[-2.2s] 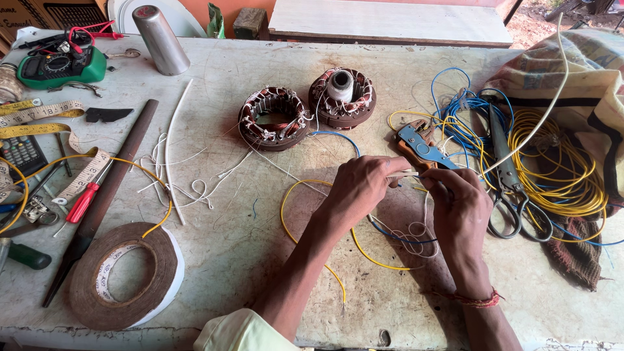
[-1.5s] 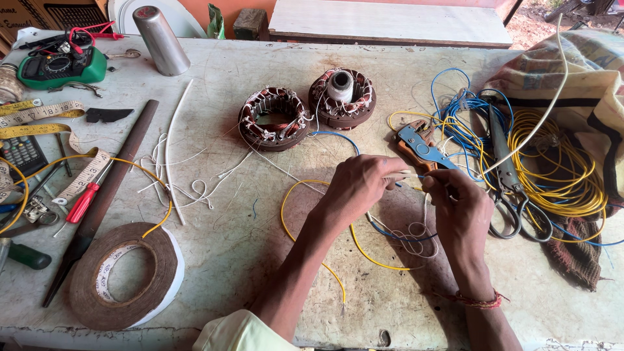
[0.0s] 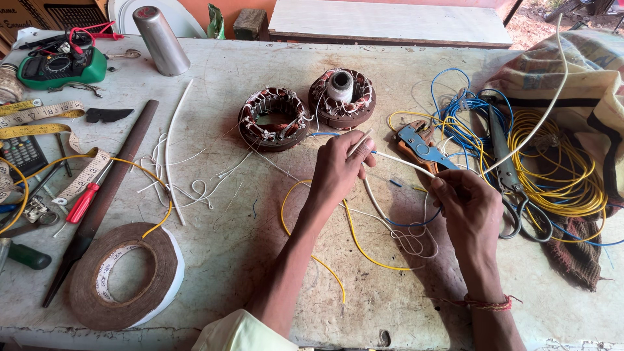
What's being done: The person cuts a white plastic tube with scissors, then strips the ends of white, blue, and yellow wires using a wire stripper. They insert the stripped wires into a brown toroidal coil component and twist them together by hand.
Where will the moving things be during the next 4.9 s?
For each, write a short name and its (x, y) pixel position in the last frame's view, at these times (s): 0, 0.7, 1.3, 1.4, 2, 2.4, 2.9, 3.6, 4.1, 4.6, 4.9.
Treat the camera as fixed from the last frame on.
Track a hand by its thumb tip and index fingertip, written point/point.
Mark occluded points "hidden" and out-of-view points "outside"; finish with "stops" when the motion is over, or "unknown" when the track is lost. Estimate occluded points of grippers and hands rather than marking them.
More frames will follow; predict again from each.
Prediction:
blue wire piece: (414, 223) (430, 218) (469, 195) (375, 133) stops
yellow wire piece: (302, 181) (302, 181) (302, 181) (302, 181) (301, 180) (289, 193) (327, 273) (322, 263) (322, 274) (310, 226) (310, 228)
white sleeve tube: (403, 162) (413, 160) stops
short white sleeve tube: (360, 142) (354, 139) (361, 139) (361, 139) (359, 141) (372, 154) (391, 171) (374, 152) (406, 191) (401, 176) (405, 180)
left hand: (372, 142)/(372, 155) (371, 135)/(368, 151) (377, 129)/(371, 153) (371, 128)/(376, 147) (360, 125)/(374, 145) (385, 135)/(389, 162) (413, 184)/(402, 192) (401, 158)/(403, 148) (419, 208)/(424, 197) (414, 188)/(417, 183) (421, 197)/(425, 190)
right hand: (436, 181)/(437, 178) (449, 176)/(447, 178) (443, 177)/(443, 169) (408, 197)/(405, 188) (364, 250)/(366, 238) (381, 222)/(383, 214) (424, 185)/(431, 182) (433, 183)/(435, 179) (438, 178)/(438, 177) (430, 184)/(428, 172) (439, 180)/(441, 166)

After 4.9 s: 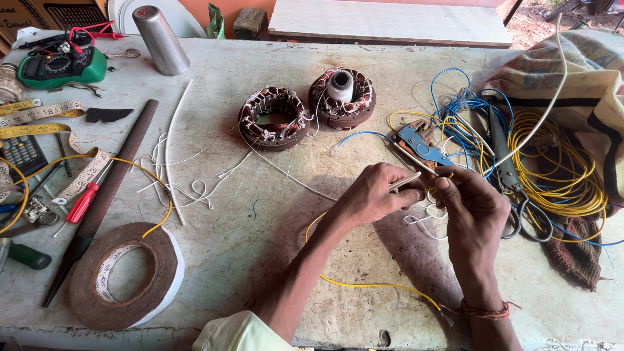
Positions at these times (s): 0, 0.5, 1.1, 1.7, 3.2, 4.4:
yellow wire piece: (309, 228) (309, 228) (315, 226) (313, 226) (325, 270) (320, 270)
white sleeve tube: hidden (421, 205) (409, 208) (406, 211) (409, 185) (408, 187)
short white sleeve tube: (405, 180) (407, 184) (391, 155) (407, 177) (401, 178) (395, 178)
left hand: (420, 197)/(425, 190) (423, 199)/(420, 197) (410, 155)/(407, 153) (413, 184)/(415, 169) (410, 189)/(407, 178) (403, 188)/(404, 173)
right hand: (439, 180)/(440, 166) (462, 175)/(452, 174) (462, 171)/(450, 172) (425, 184)/(427, 173) (418, 191)/(419, 183) (414, 193)/(419, 182)

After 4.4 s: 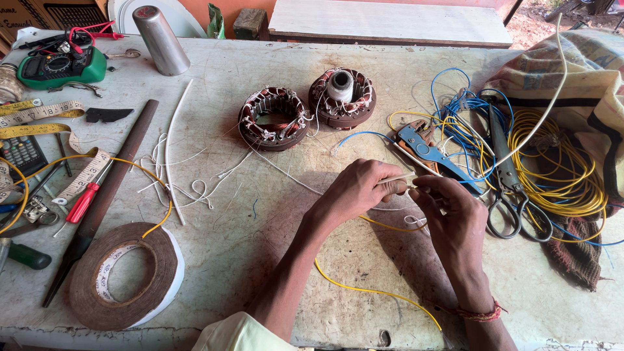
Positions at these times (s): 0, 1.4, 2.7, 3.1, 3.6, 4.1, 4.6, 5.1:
yellow wire piece: (320, 270) (320, 272) (319, 272) (320, 273) (318, 269) (320, 268) (336, 273) (338, 273)
left hand: (403, 188)/(404, 173) (395, 190)/(401, 180) (397, 191)/(402, 181) (402, 198)/(400, 187) (399, 187)/(398, 176) (395, 185)/(398, 175) (388, 182)/(401, 173) (381, 184)/(401, 173)
right hand: (414, 193)/(419, 182) (411, 194)/(414, 187) (413, 196)/(414, 189) (412, 197)/(414, 194) (414, 194)/(420, 186) stops

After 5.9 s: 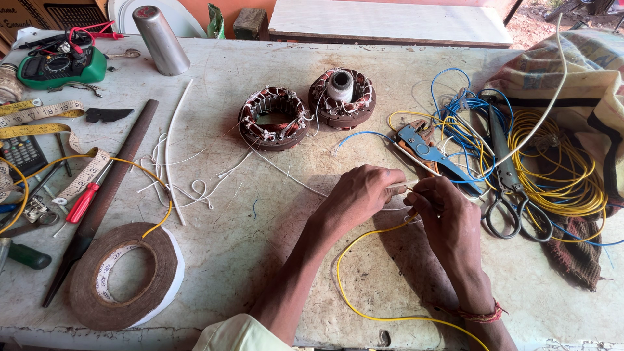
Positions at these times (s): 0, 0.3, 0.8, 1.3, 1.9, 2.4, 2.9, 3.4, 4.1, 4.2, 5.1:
yellow wire piece: (338, 273) (342, 274) (349, 280) (358, 284) (369, 273) (380, 273) (377, 273) (385, 274) (388, 275) (388, 274) (397, 268)
white sleeve tube: (409, 189) (410, 189) (408, 183) (411, 191) (396, 147) (383, 144) (384, 153) stops
short white sleeve tube: (400, 185) (401, 185) hidden hidden (348, 136) (340, 134) (347, 138) (341, 134) (344, 138) (343, 136) (333, 133)
left hand: (386, 189)/(401, 177) (389, 190)/(404, 179) (385, 178)/(401, 175) (390, 180)/(405, 179) (369, 138)/(367, 141) (360, 132)/(362, 135) (367, 145)/(363, 142) (356, 138)/(356, 140) (366, 147)/(365, 149) (366, 138)/(363, 140) (360, 139)/(360, 141)
right hand: (413, 195)/(418, 189) (416, 195)/(420, 189) (413, 195)/(421, 184) (415, 195)/(419, 186) (424, 162)/(427, 158) (413, 163)/(410, 152) (404, 166)/(400, 156) (407, 173)/(407, 162) (400, 179)/(401, 168) (397, 181)/(399, 167) (403, 174)/(403, 168)

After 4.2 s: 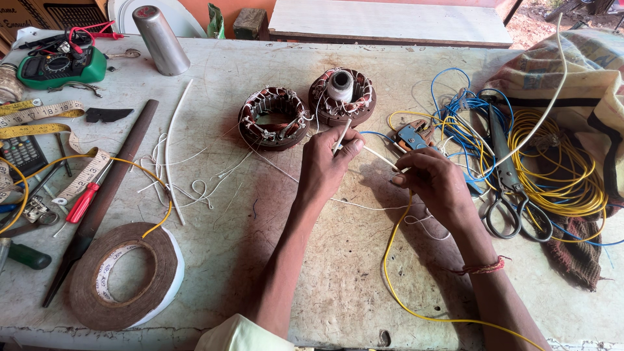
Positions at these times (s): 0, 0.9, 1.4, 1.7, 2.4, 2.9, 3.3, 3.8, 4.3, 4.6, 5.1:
yellow wire piece: (387, 275) (397, 268) (387, 272) (395, 273) (383, 268) (482, 71) (388, 102) (360, 156) (482, 80) stops
white sleeve tube: (379, 156) (380, 154) (374, 161) (386, 162) (420, 168) (567, 122) (472, 147) (472, 134) (523, 143) (516, 157) (516, 157)
short white sleeve tube: (342, 137) (332, 134) (351, 142) (380, 152) (363, 147) (355, 144) (352, 142) (356, 146) (359, 147) (365, 147) (395, 169)
left hand: (365, 138)/(363, 140) (359, 139)/(359, 142) (374, 139)/(364, 144) (398, 153)/(376, 157) (385, 145)/(378, 158) (373, 142)/(370, 157) (368, 134)/(363, 157) (377, 147)/(372, 157) (375, 150)/(373, 156) (378, 145)/(382, 156) (400, 176)/(404, 175)
right hand: (396, 181)/(399, 167) (402, 174)/(403, 168) (390, 172)/(395, 156) (381, 174)/(391, 165) (468, 130)/(462, 136) (614, 155)/(609, 152) (508, 136)/(503, 146) (517, 137)/(507, 141) (541, 156)/(558, 153) (539, 167)/(554, 153) (408, 158)/(412, 151)

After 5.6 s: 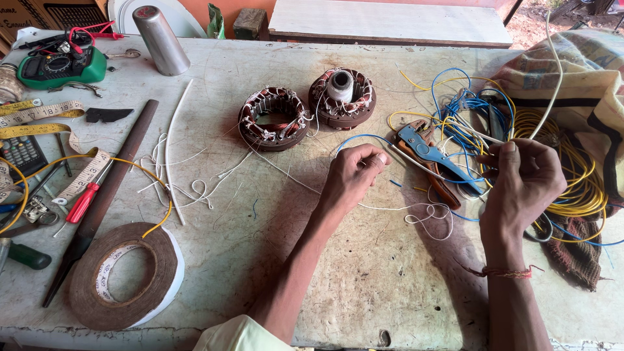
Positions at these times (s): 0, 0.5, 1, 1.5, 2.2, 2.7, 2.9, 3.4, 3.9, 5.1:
yellow wire piece: (483, 79) (482, 79) (487, 81) (484, 91) (450, 86) (429, 127) (429, 127) (443, 127) (448, 127) (458, 132)
white sleeve tube: (487, 137) (509, 161) (508, 161) (493, 132) (463, 124) (461, 126) (470, 130) (471, 153) (473, 155) (478, 157)
short white sleeve tube: (392, 158) (390, 146) (374, 158) (386, 166) (387, 153) (339, 130) (345, 132) (388, 145) (394, 154) (398, 164)
left hand: (386, 158)/(387, 162) (386, 151)/(388, 161) (365, 138)/(372, 153) (383, 145)/(383, 162) (405, 159)/(397, 162) (354, 132)/(358, 136) (362, 131)/(364, 141) (386, 145)/(389, 144) (391, 155)/(395, 145) (393, 166)/(389, 161)
right hand: (511, 140)/(508, 143) (420, 165)/(421, 158) (495, 166)/(511, 151) (466, 151)/(466, 146) (402, 168)/(417, 161) (409, 161)/(413, 156) (412, 160)/(416, 154) (411, 163)/(409, 153) (412, 166)/(406, 154) (415, 171)/(408, 161)

